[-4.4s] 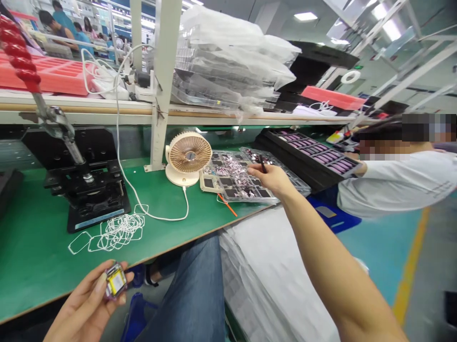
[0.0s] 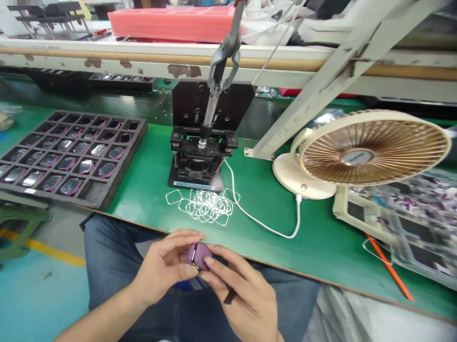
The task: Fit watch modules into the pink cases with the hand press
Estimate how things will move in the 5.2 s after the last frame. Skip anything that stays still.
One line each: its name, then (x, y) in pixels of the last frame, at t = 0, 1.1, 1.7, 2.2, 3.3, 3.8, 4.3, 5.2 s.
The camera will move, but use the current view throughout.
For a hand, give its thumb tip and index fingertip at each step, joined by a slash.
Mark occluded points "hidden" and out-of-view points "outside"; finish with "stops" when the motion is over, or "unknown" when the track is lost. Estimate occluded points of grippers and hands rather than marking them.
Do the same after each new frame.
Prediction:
black tweezers: (230, 296) (206, 270) (216, 264) (273, 202) outside (224, 156) (299, 244) (220, 275)
press lever with red grip: (239, 2) (239, 2) (239, 2) (239, 2) outside (217, 105) stops
purple watch body with module: (194, 255) (188, 255) (195, 269) (199, 183) (198, 168) hidden hidden hidden
purple watch body with module: (106, 170) (106, 170) (106, 170) (106, 170) (106, 170) (106, 170) (107, 156) (183, 238)
purple watch back cover: (204, 256) (192, 252) (197, 267) (199, 182) (198, 167) hidden hidden hidden
left hand: (197, 272)/(198, 240) (186, 251)/(188, 237) (191, 260)/(199, 262) (189, 184)/(201, 178) (187, 185)/(195, 170) (90, 181)/(98, 176) (105, 162)/(109, 155) (194, 238)/(197, 224)
right hand: (206, 271)/(205, 258) (193, 263)/(191, 258) (203, 252)/(198, 275) (245, 188)/(235, 205) unknown

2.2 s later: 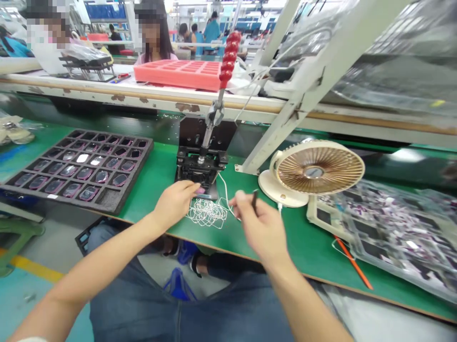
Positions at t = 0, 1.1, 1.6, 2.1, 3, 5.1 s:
black tweezers: (254, 201) (235, 82) (220, 167) (278, 237) (219, 262) (452, 234)
press lever with red grip: (229, 59) (240, 77) (214, 134) stops
purple watch body with module: (200, 191) (199, 179) hidden hidden hidden hidden
purple watch body with module: (120, 179) (120, 179) (120, 179) (123, 167) (189, 234) hidden
purple watch back cover: (200, 190) (199, 178) hidden hidden hidden hidden
left hand: (192, 191)/(201, 187) (189, 193)/(196, 181) (108, 188)/(115, 184) (121, 172)/(124, 166) (198, 233)/(199, 223) unknown
right hand: (235, 191)/(229, 206) (225, 58)/(213, 64) (203, 149)/(203, 130) (285, 224)/(262, 230) (201, 250)/(196, 244) (419, 234)/(436, 243)

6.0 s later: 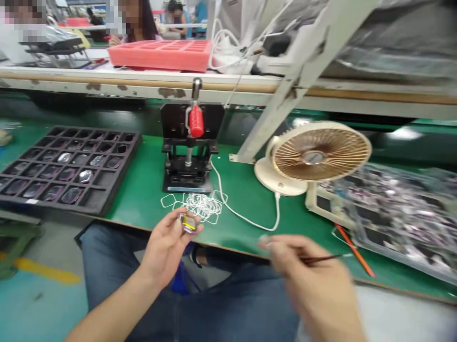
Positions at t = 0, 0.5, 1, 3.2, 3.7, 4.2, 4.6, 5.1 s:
black tweezers: (296, 230) (207, 239) (208, 239) hidden hidden (220, 243) (203, 263) (198, 270)
purple watch body with module: (189, 223) (174, 224) (175, 225) hidden hidden (167, 248) (169, 240) (170, 238)
purple watch back cover: hidden hidden hidden hidden hidden (193, 239) (176, 239) (175, 237)
left hand: (181, 217)/(184, 210) (173, 233)/(168, 214) (173, 235)/(167, 220) unknown

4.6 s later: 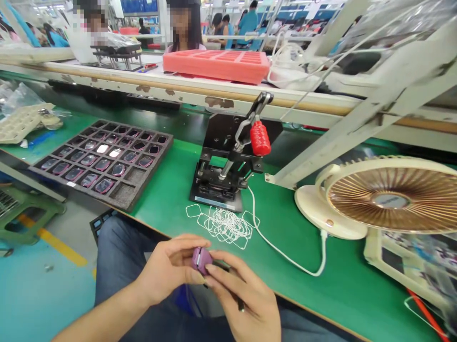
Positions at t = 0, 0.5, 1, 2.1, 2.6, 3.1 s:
black tweezers: (239, 300) (230, 306) (220, 281) hidden (252, 155) (234, 208)
press lever with red grip: (260, 138) (260, 138) (260, 138) (260, 138) (255, 142) (288, 58)
purple watch body with module: (199, 259) (198, 257) (200, 258) (210, 270) (218, 200) (172, 209)
purple watch back cover: (206, 260) (204, 258) (203, 257) (212, 268) (218, 199) (172, 208)
left hand: (207, 286)/(204, 245) (207, 280)/(203, 241) (199, 252)/(199, 240) (196, 257)/(217, 256) (225, 204)/(225, 201) (177, 209)/(181, 205)
right hand: (210, 276)/(204, 270) (215, 274)/(202, 262) (204, 266)/(207, 257) (220, 249)/(224, 283) (248, 136)/(245, 115) (233, 197)/(229, 195)

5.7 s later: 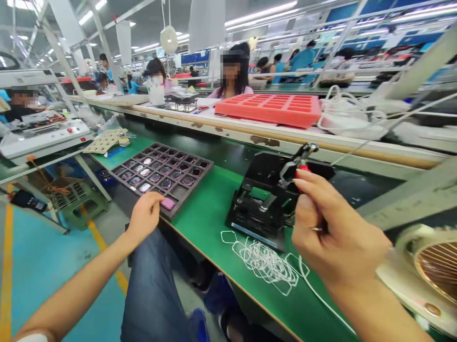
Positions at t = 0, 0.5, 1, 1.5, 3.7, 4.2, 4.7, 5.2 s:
black tweezers: (320, 229) (336, 287) outside (284, 332) hidden hidden outside (296, 337)
press lever with red grip: (302, 172) (310, 183) stops
purple watch body with module: hidden hidden (219, 254) (241, 276) hidden hidden (264, 290) (245, 275)
left hand: (159, 202)/(167, 203) (161, 195)/(160, 191) (228, 249)/(226, 236) (258, 277)/(253, 266) unknown

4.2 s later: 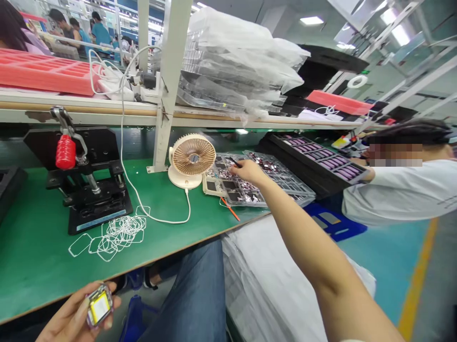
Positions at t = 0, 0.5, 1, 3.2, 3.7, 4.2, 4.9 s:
black tweezers: (236, 162) (183, 242) (133, 271) (378, 267) (292, 267) (140, 267) (126, 307)
purple watch body with module: hidden (110, 260) (84, 272) hidden hidden (85, 321) (87, 295)
purple watch back cover: hidden hidden hidden (370, 275) (282, 279) (115, 287) (95, 289)
right hand: (228, 168)/(233, 170) (164, 240)/(165, 243) (104, 277)/(102, 285) (372, 268)/(383, 274) unknown

